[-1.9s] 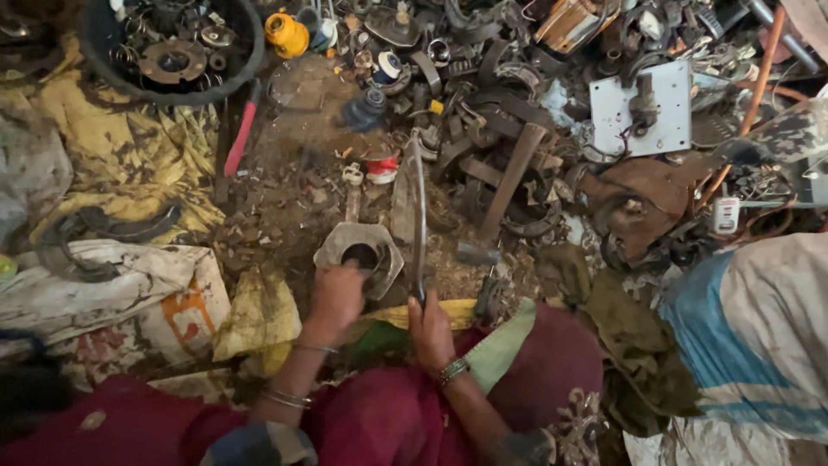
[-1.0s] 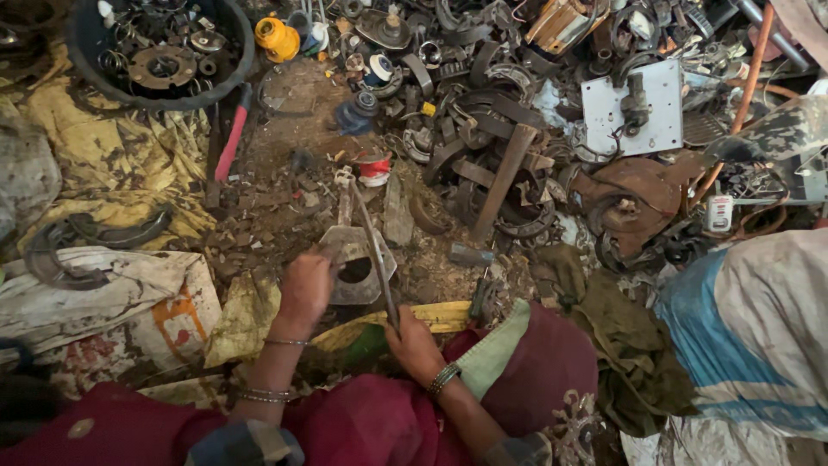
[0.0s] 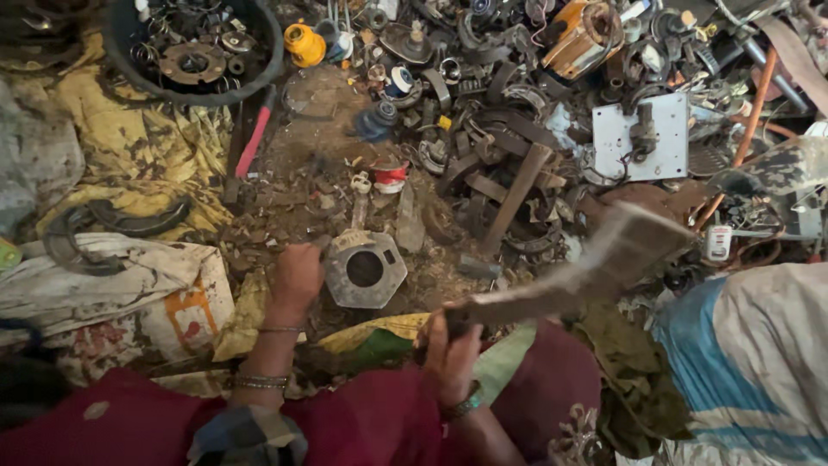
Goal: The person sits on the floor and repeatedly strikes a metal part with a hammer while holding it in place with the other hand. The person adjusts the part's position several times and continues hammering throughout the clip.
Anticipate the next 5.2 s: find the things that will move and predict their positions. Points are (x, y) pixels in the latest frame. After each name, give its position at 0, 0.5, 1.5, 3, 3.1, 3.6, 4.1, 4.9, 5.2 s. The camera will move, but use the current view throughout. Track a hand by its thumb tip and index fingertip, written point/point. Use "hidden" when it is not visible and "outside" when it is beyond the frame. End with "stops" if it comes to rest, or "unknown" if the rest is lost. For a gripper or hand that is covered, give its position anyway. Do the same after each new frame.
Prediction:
long curved chopping blade: (569, 282) (509, 224) (420, 231) (407, 248) (422, 216) (426, 211) (427, 224) (368, 250) (445, 214)
left hand: (319, 257)/(325, 248) (316, 247)/(315, 250) (310, 255)/(311, 256) (300, 252)/(302, 256) (304, 257)/(305, 263) (307, 258)/(308, 264) (303, 248)/(305, 257) (307, 254)/(309, 263) (308, 253)/(307, 259)
right hand: (440, 322)/(442, 318) (434, 312)/(441, 303) (413, 311)/(426, 303) (398, 313)/(413, 296) (411, 309)/(424, 293) (412, 305)/(425, 293) (412, 310)/(425, 300) (388, 323)/(400, 310) (413, 308)/(429, 290)

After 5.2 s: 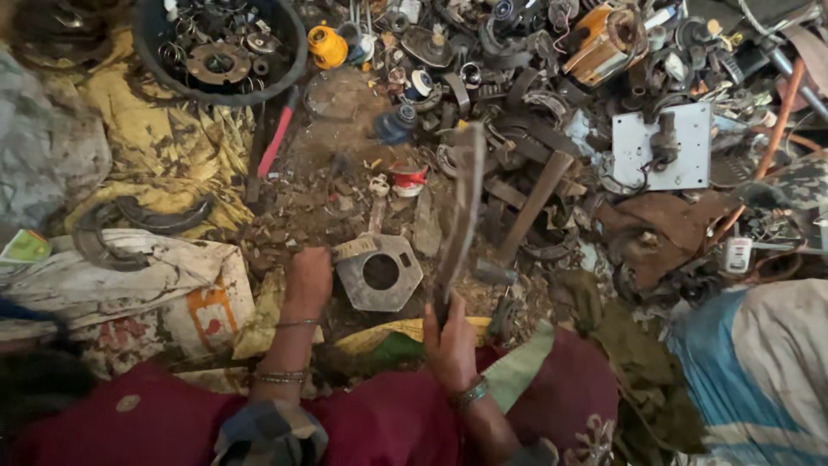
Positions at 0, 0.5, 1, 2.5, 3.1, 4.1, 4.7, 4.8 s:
long curved chopping blade: (463, 220) (460, 223) (467, 222) (444, 218) (463, 214) (444, 211) (403, 232) (393, 252)
right hand: (429, 313)/(446, 296) (429, 316)/(444, 299) (430, 316)/(445, 301) (430, 313)/(444, 299) (429, 307)/(446, 296) (421, 305)/(440, 288) (405, 311)/(420, 298) (402, 317)/(411, 310)

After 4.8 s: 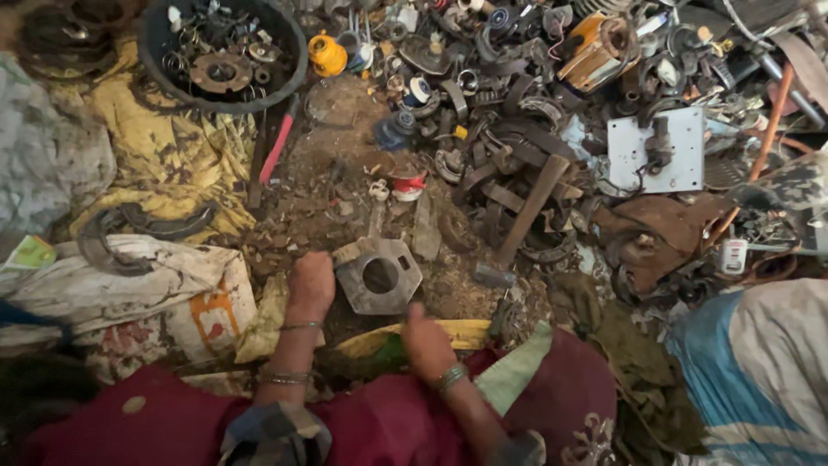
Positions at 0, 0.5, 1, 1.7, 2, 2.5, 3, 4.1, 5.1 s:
long curved chopping blade: (399, 256) (434, 283) (441, 295) (442, 297) (442, 295) (455, 278) (470, 267) (489, 265) (473, 266)
curved metal brake shoe: (347, 252) (349, 255) (393, 304) (395, 299) (400, 297) (393, 295) (393, 292) stops
left hand: (326, 260)/(328, 268) (319, 268)/(321, 270) (377, 316)/(373, 301) (381, 317)/(374, 295) (386, 314)/(381, 294) (372, 310)/(376, 294) (363, 309)/(373, 293) (370, 305)/(372, 300) (366, 301)/(366, 295)
right hand: (408, 321)/(417, 314) (431, 357)/(438, 353) (432, 354)/(434, 349) (429, 356)/(437, 358) (430, 355)/(441, 349) (442, 352)/(458, 331) (452, 349)/(463, 331) (460, 368)/(471, 346) (460, 358)/(470, 347)

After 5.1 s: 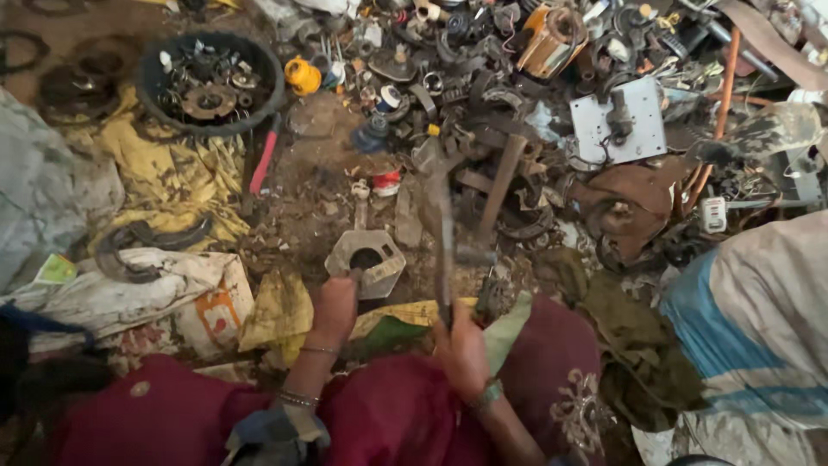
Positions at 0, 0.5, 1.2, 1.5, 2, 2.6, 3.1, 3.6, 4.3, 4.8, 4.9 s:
long curved chopping blade: (445, 239) (431, 258) (479, 224) (419, 268) (405, 276) (434, 268) (423, 271) (425, 272) (423, 270) (422, 266) (438, 253)
left hand: (354, 285)/(355, 281) (355, 288)/(354, 287) (356, 286)/(355, 285) (350, 288)/(352, 285) (355, 285)/(356, 283) (362, 279)/(358, 291) (360, 281)/(360, 291) (358, 286)/(355, 291) (369, 296)/(352, 272) (357, 264)/(347, 295) (359, 265)/(353, 292)
right hand: (439, 325)/(449, 315) (432, 324)/(447, 310) (444, 315)/(453, 308) (421, 327)/(431, 322) (416, 336)/(425, 324) (431, 326)/(440, 310) (425, 336)/(436, 321) (425, 339)/(434, 322) (425, 335)/(431, 326) (422, 337)/(432, 314) (428, 342)/(438, 320)

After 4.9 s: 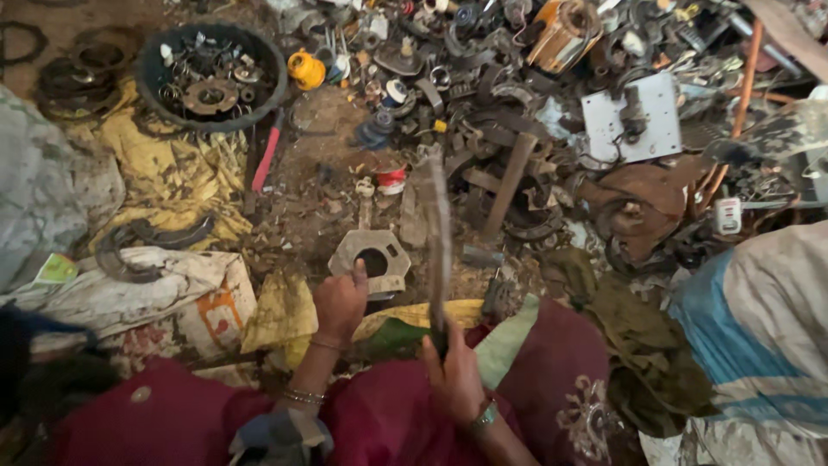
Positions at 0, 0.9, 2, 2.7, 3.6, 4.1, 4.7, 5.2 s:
long curved chopping blade: (441, 252) (447, 294) (422, 276) (491, 227) (424, 279) (426, 284) (423, 280) (403, 277)
left hand: (360, 264)/(354, 291) (352, 262)/(345, 294) (356, 263)/(348, 291) (367, 264)/(356, 300) (367, 263)/(358, 297) (371, 264)/(360, 298) (365, 259)/(358, 297) (373, 262)/(374, 278)
right hand: (430, 344)/(441, 321) (438, 356)/(447, 347) (422, 352)/(433, 331) (459, 329)/(469, 312) (425, 353)/(435, 332) (426, 355)/(435, 331) (424, 356)/(434, 335) (415, 359)/(424, 332)

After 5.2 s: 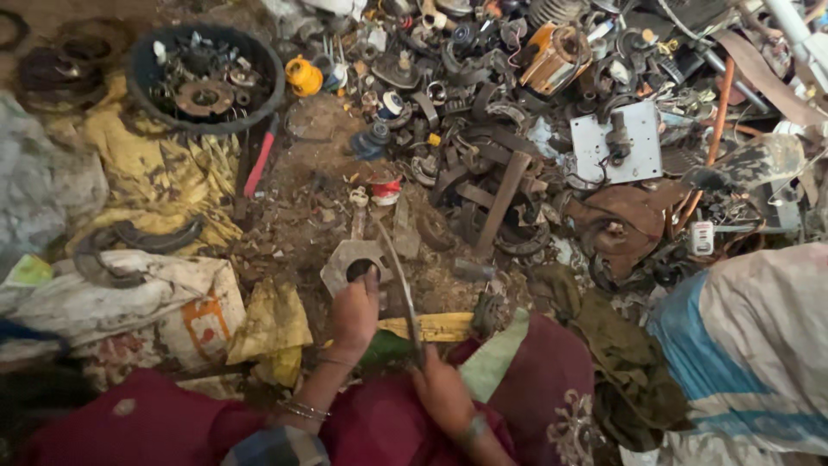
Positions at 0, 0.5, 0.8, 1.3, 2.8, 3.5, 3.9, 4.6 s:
long curved chopping blade: (401, 285) (417, 292) (445, 261) (431, 279) (435, 283) (435, 290) (427, 313) (425, 308)
curved metal brake shoe: (379, 278) (388, 291) (377, 283) (383, 268) (435, 310) (428, 307) (392, 289) (382, 288)
left hand: (373, 269)/(373, 285) (375, 273)/(367, 307) (354, 262)/(356, 283) (348, 257)/(361, 278) (439, 313)/(428, 272) (435, 333)/(443, 276) (378, 300)/(379, 280) (370, 305)/(368, 281)
right hand: (412, 366)/(422, 340) (421, 365)/(424, 353) (438, 349)/(453, 328) (427, 339)/(432, 333) (429, 343)/(437, 314) (425, 344)/(435, 309) (451, 319)/(458, 310) (424, 341)/(419, 323)

